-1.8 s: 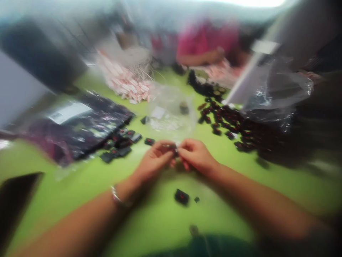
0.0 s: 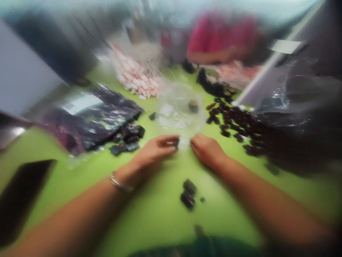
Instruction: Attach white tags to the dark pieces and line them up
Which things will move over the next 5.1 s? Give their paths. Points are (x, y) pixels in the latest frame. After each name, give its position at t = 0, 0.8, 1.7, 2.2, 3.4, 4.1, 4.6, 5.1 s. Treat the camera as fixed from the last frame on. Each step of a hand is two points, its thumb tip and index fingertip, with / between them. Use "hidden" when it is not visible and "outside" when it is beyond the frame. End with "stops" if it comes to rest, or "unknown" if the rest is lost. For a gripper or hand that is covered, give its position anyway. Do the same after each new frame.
dark plastic piece with red mark: (176, 143) (183, 149) (184, 149) (177, 141) (183, 148) (183, 150) stops
left hand: (177, 149)/(178, 137) (182, 156)/(184, 142) (183, 155)/(187, 143) (178, 146)/(177, 135) (181, 155)/(183, 141) (182, 157)/(182, 143) (182, 153)/(181, 144) (185, 156)/(182, 148)
right hand: (193, 144)/(193, 146) (188, 151)/(188, 155) (184, 150)/(189, 147) (197, 142)/(196, 145) (188, 147)/(189, 151) (186, 150)/(187, 152) (185, 148)/(186, 152) (185, 152)/(189, 155)

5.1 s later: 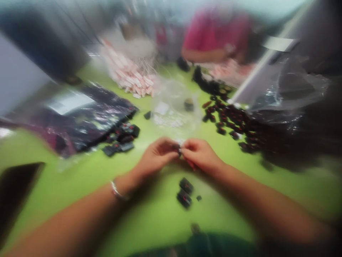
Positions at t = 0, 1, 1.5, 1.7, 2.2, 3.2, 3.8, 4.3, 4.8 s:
dark plastic piece with red mark: (178, 150) (179, 149) (179, 149) (180, 150) (180, 150) (180, 149) (181, 161) (194, 199) (194, 199)
dark plastic piece with red mark: (127, 146) (127, 146) (127, 146) (127, 146) (127, 146) (127, 146) hidden hidden (152, 148)
left hand: (181, 155)/(177, 147) (182, 155)/(179, 148) (179, 153)/(176, 145) (181, 155)/(178, 148) (179, 154)/(177, 146) (181, 155)/(178, 147) (165, 148)/(159, 143) (134, 147)/(137, 149) (155, 142)/(158, 145)
right hand: (181, 151)/(185, 154) (182, 152)/(185, 154) (180, 149)/(184, 153) (181, 152)/(185, 154) (181, 150)/(186, 153) (182, 151)/(185, 152) (179, 157)/(184, 163) (193, 142)/(191, 145) (189, 139)/(187, 142)

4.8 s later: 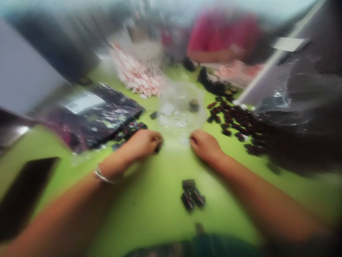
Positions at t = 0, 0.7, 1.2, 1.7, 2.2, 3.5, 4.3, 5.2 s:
dark plastic piece with red mark: (158, 146) (170, 145) (175, 146) (183, 151) (179, 149) (174, 136) (170, 137) (178, 144)
left hand: (160, 141)/(163, 145) (171, 144)/(174, 139) (176, 144)/(174, 139) (183, 152)/(188, 144) (180, 145)/(181, 144) (175, 139)/(172, 130) (173, 138)/(170, 129) (180, 146)/(179, 138)
right hand: (194, 140)/(192, 142) (195, 141)/(195, 144) (184, 159)/(183, 162) (188, 149)/(188, 151) (188, 152)/(186, 155) (190, 147)/(182, 134) (191, 145)/(187, 146) (190, 144)/(188, 147)

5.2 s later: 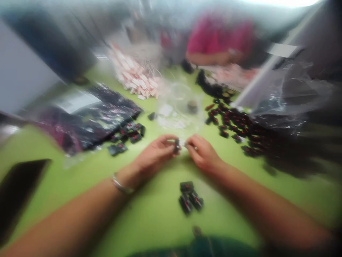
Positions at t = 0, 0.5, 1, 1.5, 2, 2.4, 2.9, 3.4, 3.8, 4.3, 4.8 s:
left hand: (178, 147)/(178, 139) (181, 150)/(181, 142) (179, 150)/(180, 142) (180, 149)/(180, 142) (179, 155)/(181, 147) (180, 152)/(180, 142) (183, 154)/(180, 146) (181, 152)/(180, 144) (184, 154)/(182, 147) (182, 153)/(181, 145) (181, 153)/(181, 144)
right hand: (188, 146)/(186, 149) (186, 146)/(184, 150) (184, 151)/(181, 151) (186, 148)/(184, 150) (183, 151)/(187, 149) (183, 147)/(184, 150) (184, 151)/(187, 153) stops

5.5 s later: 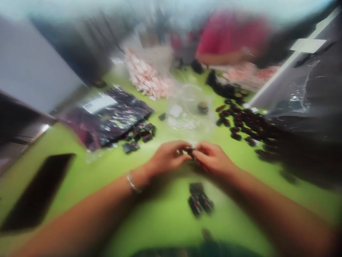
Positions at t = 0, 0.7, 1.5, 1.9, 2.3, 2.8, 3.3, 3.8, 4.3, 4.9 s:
dark plastic piece with red mark: (191, 151) (189, 183) stops
dark plastic piece with red mark: (152, 129) (168, 137) (171, 143) (184, 146) (189, 150) (188, 150) (182, 140) (184, 141) stops
left hand: (189, 154)/(189, 145) (163, 138)/(164, 142) (171, 144)/(172, 144) (186, 148)/(187, 140) (190, 154)/(193, 146) (190, 152)/(189, 147) (183, 141)/(183, 134) (185, 143)/(185, 137) stops
right hand: (193, 152)/(198, 158) (203, 146)/(200, 147) (199, 146)/(198, 148) (200, 147)/(199, 150) (197, 152)/(195, 155) (195, 153)/(192, 154) (205, 148)/(195, 140) (201, 145)/(198, 147) (198, 144)/(196, 146) (196, 145)/(194, 147)

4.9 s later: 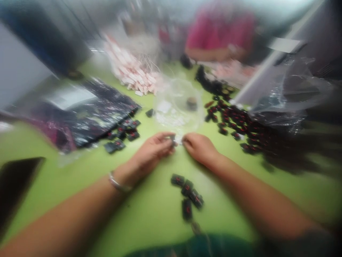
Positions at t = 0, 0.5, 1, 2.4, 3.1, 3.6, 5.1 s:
dark plastic piece with red mark: (173, 141) (173, 141) (173, 141) (179, 148) stops
left hand: (175, 141)/(175, 135) (175, 141)/(174, 135) (174, 141)/(174, 135) (179, 149)/(182, 142) (179, 151)/(182, 142) (180, 152)/(181, 143) (182, 154)/(180, 146)
right hand: (185, 142)/(183, 144) (186, 143)/(184, 145) (185, 146)/(185, 147) (182, 146)/(181, 148) (182, 149)/(183, 148) (181, 147)/(185, 152) (183, 148)/(185, 151)

